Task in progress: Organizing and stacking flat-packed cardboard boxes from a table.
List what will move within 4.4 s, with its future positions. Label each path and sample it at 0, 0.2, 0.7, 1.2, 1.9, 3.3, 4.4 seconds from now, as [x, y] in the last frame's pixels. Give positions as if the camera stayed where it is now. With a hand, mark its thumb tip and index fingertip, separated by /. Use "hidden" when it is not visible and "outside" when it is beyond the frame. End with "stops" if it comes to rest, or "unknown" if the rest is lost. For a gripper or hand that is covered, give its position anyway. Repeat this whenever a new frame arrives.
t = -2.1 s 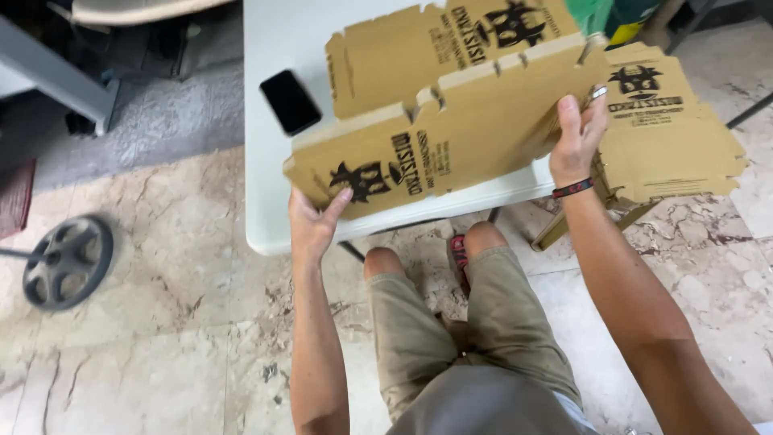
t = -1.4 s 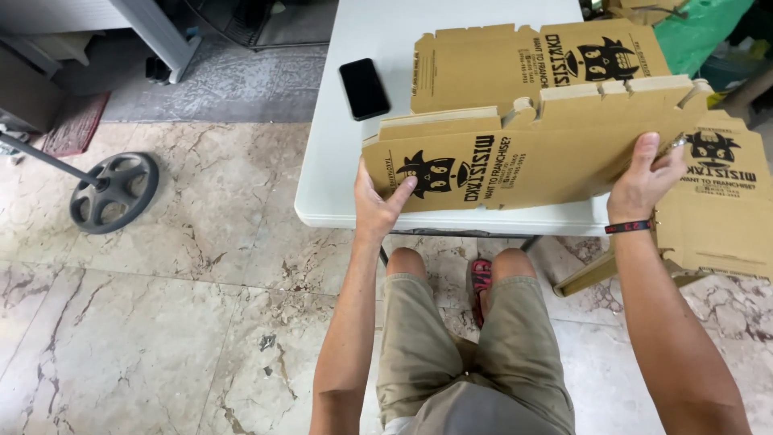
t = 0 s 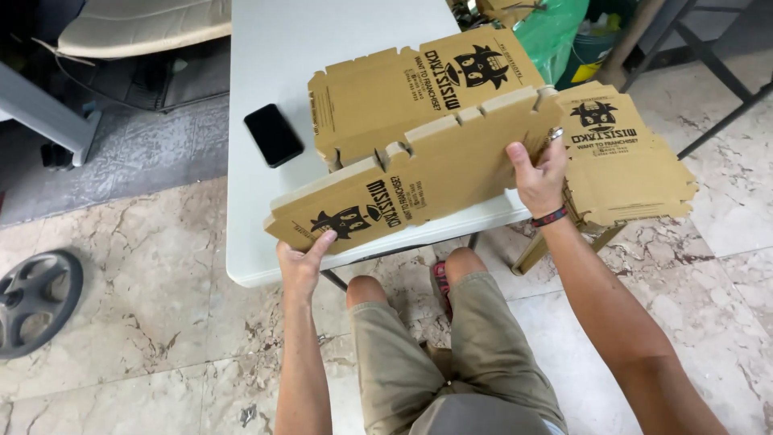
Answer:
thick bundle of flat printed cardboard boxes: [423, 175] [420, 174] [425, 176] [437, 213] [405, 342] [419, 358] [410, 403]
left hand: [335, 235]/[322, 220] [337, 235]/[327, 224] [337, 227]/[325, 219] [363, 290]/[324, 274] [348, 378]/[348, 367] [344, 396]/[345, 391] [320, 338]/[337, 374]
right hand: [515, 145]/[525, 129] [513, 141]/[527, 119] [526, 150]/[534, 127] [518, 235]/[541, 238] [441, 295]/[448, 260] [392, 307]/[420, 293] [352, 392]/[366, 358]

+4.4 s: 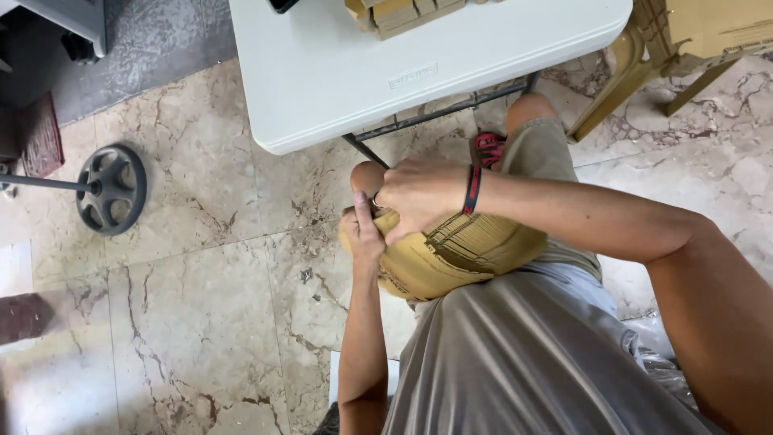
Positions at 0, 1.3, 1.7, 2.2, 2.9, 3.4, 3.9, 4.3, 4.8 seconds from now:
thick bundle of flat printed cardboard boxes: [449, 251] [451, 242] [453, 251] [455, 244] [454, 241] stops
left hand: [358, 196]/[378, 229] [353, 205]/[381, 232] [356, 213]/[384, 242] [356, 216]/[383, 243] [359, 215]/[384, 243] [360, 213]/[385, 240] stops
right hand: [392, 240]/[405, 211] [506, 232]/[488, 220] [497, 241]/[507, 241] [497, 211]/[469, 172] [493, 238]/[472, 215] [492, 238]/[462, 211] [490, 231]/[467, 209] [488, 216]/[462, 213] [484, 235]/[461, 211]

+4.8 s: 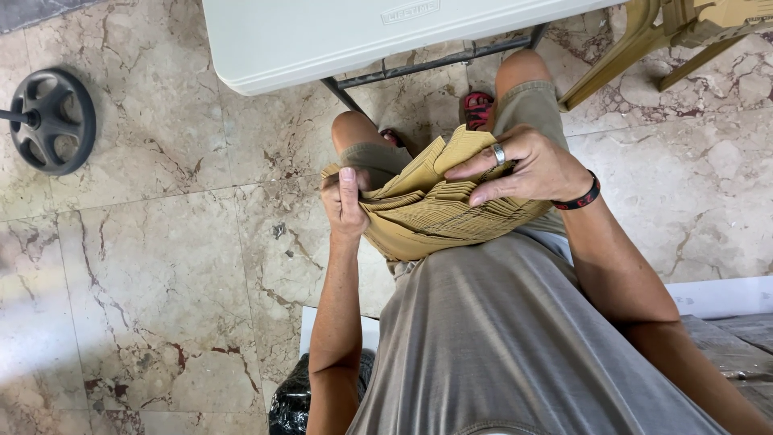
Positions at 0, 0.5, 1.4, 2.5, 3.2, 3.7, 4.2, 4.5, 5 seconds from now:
thick bundle of flat printed cardboard boxes: [441, 203] [436, 204] [431, 205] [429, 203] [422, 201] [420, 202] [421, 203] [418, 202] [415, 202]
right hand: [477, 205]/[456, 176] [513, 178]/[462, 173] [471, 190]/[452, 178] [452, 183]/[446, 170] [446, 213]/[430, 171] [437, 184]/[432, 160] [442, 189]/[436, 153] [448, 177]/[419, 180] [437, 212]/[419, 179]

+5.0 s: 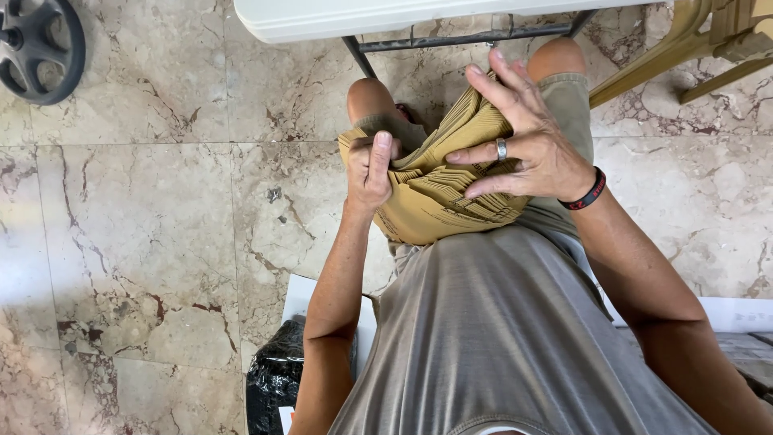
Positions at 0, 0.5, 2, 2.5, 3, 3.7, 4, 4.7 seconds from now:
thick bundle of flat printed cardboard boxes: [440, 181] [436, 180] [480, 129] [473, 129] [461, 155] [463, 157] [463, 155] [473, 157]
thin bunch of flat printed cardboard boxes: hidden hidden [440, 167] [502, 132] outside outside outside outside
left hand: [384, 135]/[377, 173] [387, 133]/[380, 171] [458, 112]/[472, 84] [480, 96]/[474, 79] [483, 106]/[468, 83] [483, 107]/[467, 86] [484, 106]/[468, 86] [496, 102]/[489, 83]
right hand: [461, 195]/[450, 157] [469, 173]/[439, 163] [529, 148]/[520, 145] [657, 135]/[628, 140] outside outside outside [569, 109]/[584, 105]

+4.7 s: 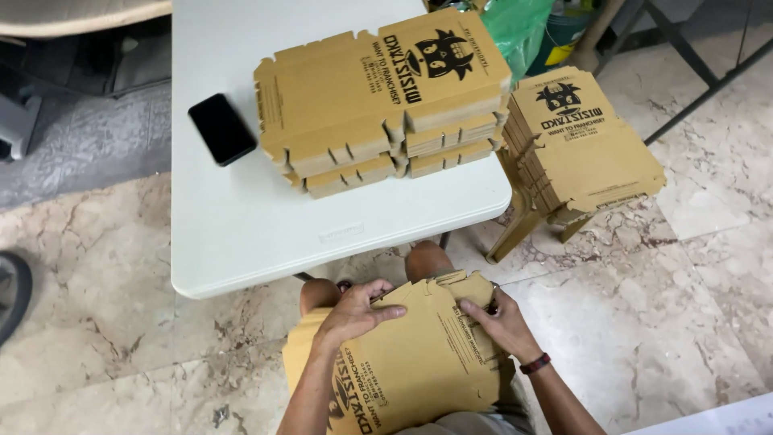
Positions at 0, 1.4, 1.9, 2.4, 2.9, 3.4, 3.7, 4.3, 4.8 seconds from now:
thick bundle of flat printed cardboard boxes: [399, 360] [409, 349] [421, 366] [421, 363] [407, 251] [382, 162] [384, 177] [370, 41] [377, 68]
left hand: [401, 313]/[394, 296] [317, 377]/[304, 348] [330, 409]/[322, 390] [330, 403]/[323, 388] [286, 298]/[271, 285] [271, 213]/[233, 178] [265, 241]/[233, 215] [236, 76]/[237, 46] [263, 108]/[270, 97]
right hand: [459, 305]/[473, 293] [482, 310]/[484, 265] [510, 360]/[509, 331] [523, 338]/[514, 314] [535, 196]/[531, 195] [508, 146]/[507, 135] [517, 170]/[510, 151] outside [488, 36]/[493, 45]

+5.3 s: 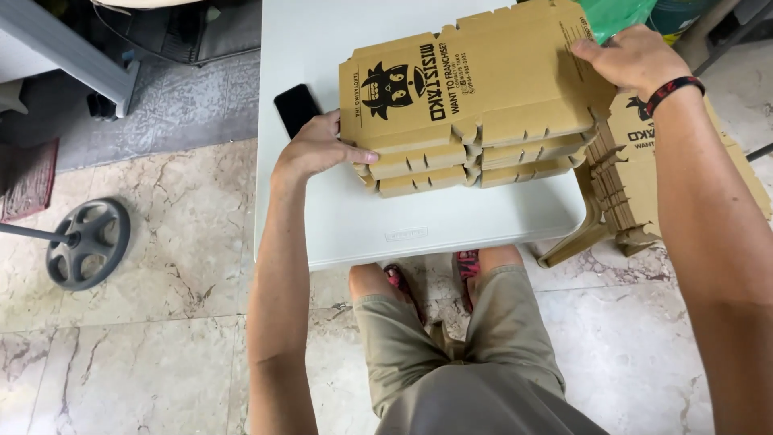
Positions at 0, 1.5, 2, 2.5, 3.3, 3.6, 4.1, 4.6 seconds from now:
left hand: [373, 159]/[367, 121] [393, 26]/[380, 56] [388, 26]/[375, 58] outside outside/[477, 13] outside [327, 230]/[323, 219] [423, 416]/[472, 418]
right hand: [573, 41]/[631, 54] [408, 159]/[414, 166] [407, 159]/[407, 151] [590, 125]/[611, 120] [595, 114]/[607, 123] [611, 126]/[618, 110] [573, 369]/[572, 370] [636, 325]/[634, 340]

